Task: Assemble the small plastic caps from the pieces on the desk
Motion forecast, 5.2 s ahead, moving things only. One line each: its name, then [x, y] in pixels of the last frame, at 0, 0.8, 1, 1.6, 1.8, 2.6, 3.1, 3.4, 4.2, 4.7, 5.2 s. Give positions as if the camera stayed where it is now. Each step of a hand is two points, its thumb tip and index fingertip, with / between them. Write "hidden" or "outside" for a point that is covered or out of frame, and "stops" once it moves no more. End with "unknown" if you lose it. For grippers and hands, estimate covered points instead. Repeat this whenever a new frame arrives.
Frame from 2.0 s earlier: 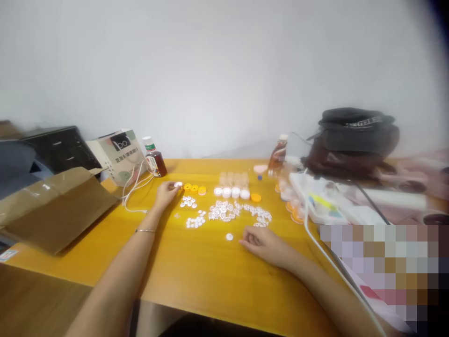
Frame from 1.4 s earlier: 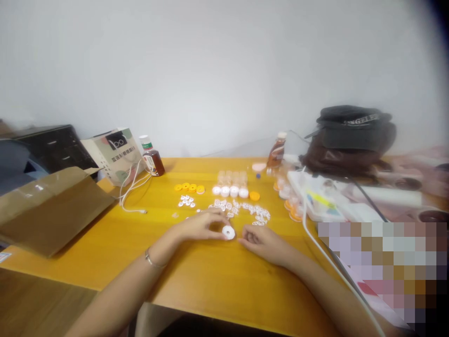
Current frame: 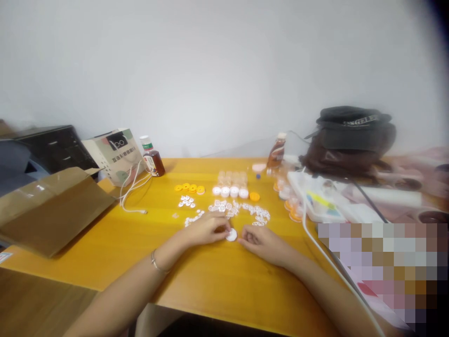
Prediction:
left hand: [230, 234]/[231, 234] [191, 205]/[192, 206] [170, 210]/[171, 212] [174, 213]/[174, 215] [173, 211]/[173, 214] [227, 228]/[228, 231] [228, 229]/[230, 230] [228, 229]/[231, 230] [231, 231]/[234, 232] [232, 232]/[234, 234] [228, 230]/[230, 229]
right hand: [241, 239]/[245, 244] [239, 237]/[245, 243] [236, 241]/[243, 242] [235, 241]/[242, 240] [236, 241]/[242, 240] [235, 237]/[239, 234] [235, 237]/[233, 233] [234, 238]/[233, 233] [234, 238]/[233, 233] [234, 238]/[234, 235] [234, 235]/[231, 231]

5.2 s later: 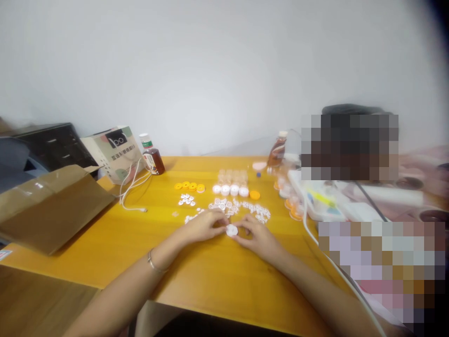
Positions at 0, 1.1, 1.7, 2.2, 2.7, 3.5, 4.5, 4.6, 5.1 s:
round white plastic cap: [232, 230] [232, 228] [231, 229] [232, 228] [234, 227] [233, 229] [236, 223] stops
left hand: [228, 228]/[230, 227] [226, 234]/[234, 234] [224, 235]/[233, 236] [225, 236]/[227, 237] [228, 239]/[227, 238] unknown
right hand: [234, 234]/[231, 229] [236, 233]/[232, 232] [236, 233]/[231, 232] [235, 233]/[232, 235] [236, 234]/[235, 239] [237, 234]/[235, 230] [234, 229]/[233, 217] [234, 228]/[233, 218] [235, 227]/[232, 213]

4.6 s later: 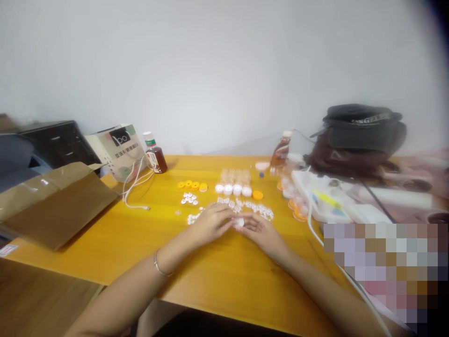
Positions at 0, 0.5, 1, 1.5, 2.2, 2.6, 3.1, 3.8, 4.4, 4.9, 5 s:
left hand: [234, 220]/[235, 217] [200, 208]/[203, 210] [211, 206]/[213, 207] [233, 218]/[234, 219] [236, 217]/[235, 217] [236, 218]/[235, 215] [223, 207]/[224, 206] [203, 210]/[203, 214] [237, 221]/[238, 224] [236, 220]/[236, 222] [236, 220]/[235, 222]

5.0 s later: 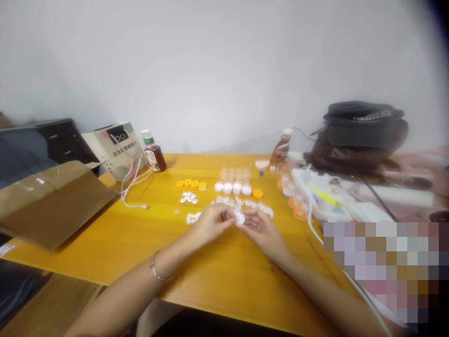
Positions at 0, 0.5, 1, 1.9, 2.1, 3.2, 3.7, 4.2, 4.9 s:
round white plastic cap: [240, 219] [239, 219] [237, 220] [237, 220] [237, 220] [234, 236] stops
left hand: [235, 219]/[234, 220] [237, 220]/[234, 214] [234, 216]/[233, 213] [236, 221]/[235, 217] [234, 218]/[236, 217] [215, 209]/[217, 212] [218, 214]/[218, 212] stops
right hand: [239, 225]/[243, 216] [239, 224]/[243, 216] [238, 225]/[242, 216] [238, 225]/[243, 217] [238, 226]/[243, 217] [237, 242]/[234, 235] [239, 227]/[238, 221] [257, 220]/[257, 214] [255, 218]/[255, 224]

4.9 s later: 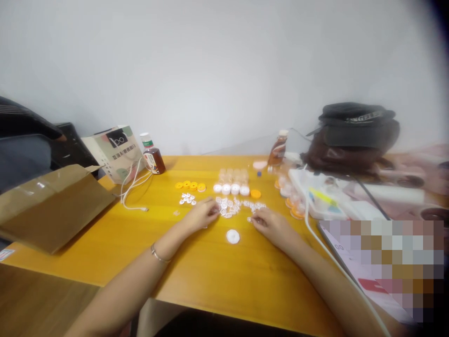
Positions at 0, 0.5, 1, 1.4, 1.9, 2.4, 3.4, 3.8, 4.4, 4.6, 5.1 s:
round white plastic cap: [233, 236] [233, 236] [233, 236] [233, 236] [234, 236] [238, 218] [239, 221] [239, 223] [236, 226] stops
round orange plastic cap: [255, 194] [255, 194] [255, 194] [259, 196] [222, 204] [228, 212] [234, 220] stops
left hand: [218, 213]/[219, 212] [215, 203]/[217, 203] [247, 193]/[252, 191] [259, 196]/[258, 195] [221, 209]/[225, 195] [226, 217]/[231, 205] [232, 227]/[241, 213] [230, 227]/[240, 216] stops
right hand: [252, 218]/[253, 224] [250, 221]/[252, 223] [244, 227]/[247, 222] [238, 248]/[236, 230] [236, 242]/[235, 235] [237, 226]/[236, 214] [236, 229]/[233, 215] [236, 229]/[232, 217] [235, 228]/[230, 219] [236, 227]/[230, 220] [238, 226]/[233, 222]

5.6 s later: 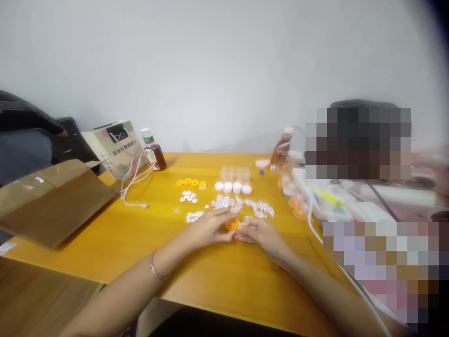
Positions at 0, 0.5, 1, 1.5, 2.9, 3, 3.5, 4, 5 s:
small translucent plastic insert: hidden hidden [244, 215] [240, 215] [235, 215] stops
left hand: [234, 233]/[239, 221] [238, 242]/[242, 228] [221, 210]/[224, 209] [231, 215]/[231, 217] [231, 213]/[228, 206] [230, 213]/[229, 205] [231, 215]/[232, 206] [233, 215]/[236, 208] [230, 209]/[231, 205]
right hand: [237, 228]/[238, 231] [261, 211]/[265, 213] [246, 217]/[248, 222] [241, 214]/[241, 218] [237, 212]/[237, 216] [236, 214]/[237, 217] [236, 218]/[233, 215] [236, 220]/[234, 216] [236, 217]/[236, 217]

